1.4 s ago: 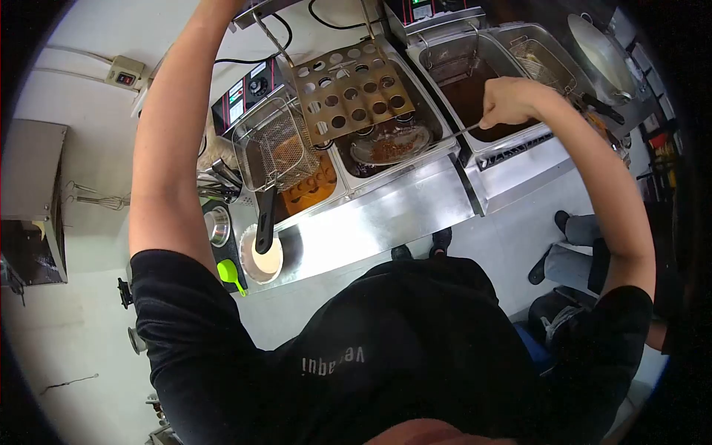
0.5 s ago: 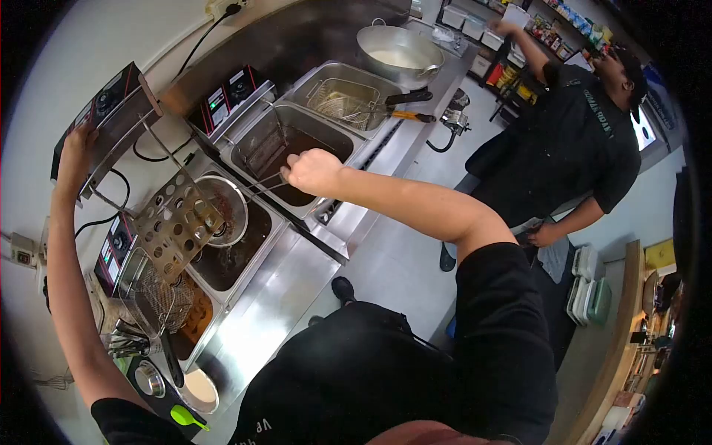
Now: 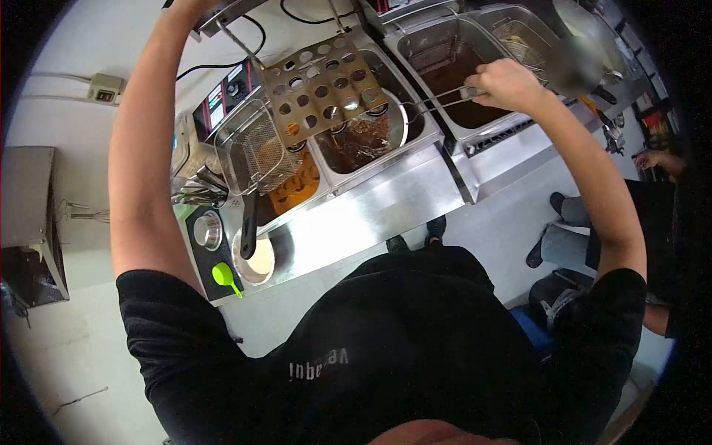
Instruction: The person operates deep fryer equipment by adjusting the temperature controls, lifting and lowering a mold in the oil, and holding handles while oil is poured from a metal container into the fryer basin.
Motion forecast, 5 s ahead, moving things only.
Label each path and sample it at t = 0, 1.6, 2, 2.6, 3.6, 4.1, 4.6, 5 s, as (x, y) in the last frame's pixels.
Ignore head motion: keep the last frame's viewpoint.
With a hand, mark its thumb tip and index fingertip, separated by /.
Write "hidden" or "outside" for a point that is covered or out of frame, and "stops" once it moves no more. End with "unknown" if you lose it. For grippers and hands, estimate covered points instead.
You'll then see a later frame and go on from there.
round mesh skimmer with long handle: (373, 133) hidden (362, 117) (371, 90) (368, 134) (368, 117) (368, 98) (375, 85)
fryer heating unit with perforated plate: (323, 87) hidden (312, 93) (311, 97) (313, 96) (312, 101) stops

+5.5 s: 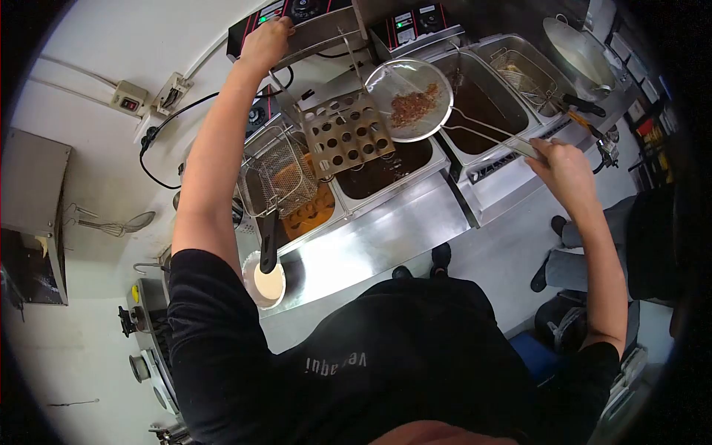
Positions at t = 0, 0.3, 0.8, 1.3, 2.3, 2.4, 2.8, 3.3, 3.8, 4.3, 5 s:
round mesh skimmer with long handle: (409, 101) (429, 96) (449, 89) (489, 64) (485, 70) (487, 71) (481, 69) (471, 77) (468, 90) (484, 86) (477, 87)
fryer heating unit with perforated plate: (346, 131) (368, 128) (380, 129) (368, 133) (334, 79) stops
left hand: (289, 30)/(287, 28) (297, 32)/(296, 30) (301, 36)/(300, 34) (312, 61)/(312, 58) (333, 84)/(333, 80) (331, 84)/(333, 80) (329, 83)/(328, 82) (405, 412)/(436, 434) (289, 425)/outside (611, 364)/(656, 341) unknown
right hand: (532, 162)/(533, 145) (553, 163)/(555, 146) (569, 167)/(572, 152) (594, 171)/(600, 160) (592, 188)/(601, 179) (594, 190)/(602, 180) (588, 195)/(596, 185) (551, 199)/(564, 192) (547, 216)/(561, 210) (576, 178)/(581, 170) (569, 175)/(571, 168)

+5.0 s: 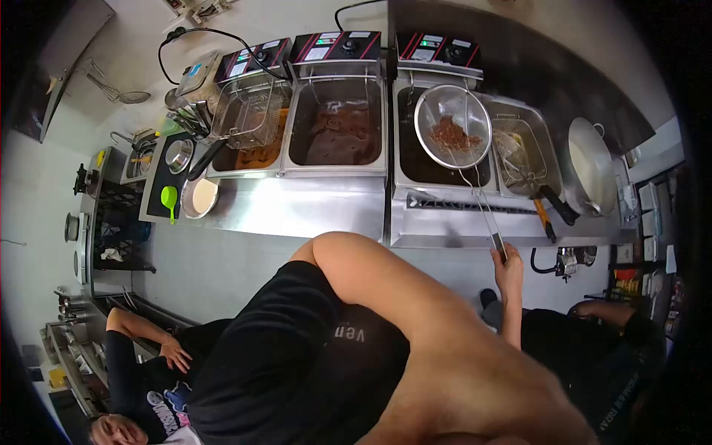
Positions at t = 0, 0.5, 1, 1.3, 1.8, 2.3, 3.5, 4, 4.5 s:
round mesh skimmer with long handle: (453, 128) (460, 124) (458, 127) (451, 124) (486, 104) (520, 119) (534, 124) (548, 140) (538, 136)
fryer heating unit with perforated plate: (439, 58) (439, 58) (439, 58) (439, 58) (439, 58) (439, 58) (455, 60) (443, 59) (447, 57)
left hand: outside (283, 376)/(335, 369) (188, 195)/(191, 171) (230, 170)/(237, 143) (438, 7)/outside (435, 78)/(434, 74) (450, 74)/(453, 71) (439, 75)/(437, 72) (454, 58)/(454, 46)
right hand: (495, 250)/(502, 247) (482, 253)/(489, 241) (482, 251)/(494, 241) (490, 243)/(497, 238) (550, 233)/(555, 223) (572, 236)/(578, 227) (579, 231)/(584, 224) (583, 255)/(589, 246) (579, 248)/(585, 240)

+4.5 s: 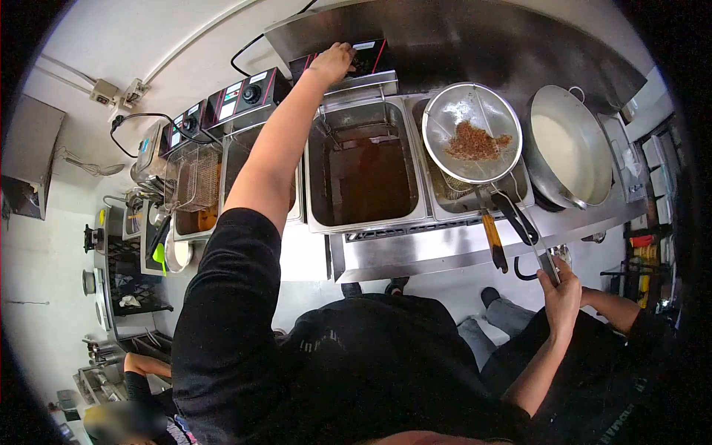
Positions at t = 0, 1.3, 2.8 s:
round mesh skimmer with long handle: (472, 133) (456, 128) (468, 136)
fryer heating unit with perforated plate: (347, 69) (344, 74) (356, 150)
left hand: (355, 68)/(353, 53) (361, 71)/(354, 54) (323, 73)/(323, 68)
right hand: (544, 274)/(555, 260) (541, 259)/(549, 245) (549, 283)/(560, 266)

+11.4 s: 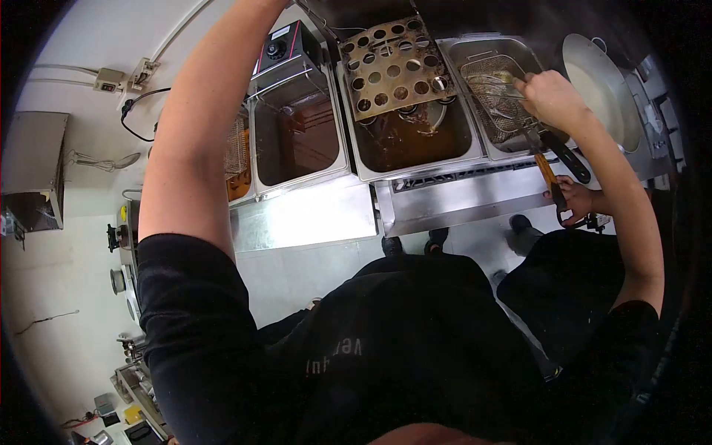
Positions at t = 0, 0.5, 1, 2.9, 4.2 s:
round mesh skimmer with long handle: hidden hidden (414, 137) (410, 133) (406, 111)
fryer heating unit with perforated plate: hidden hidden (399, 62) (386, 71) (379, 70)

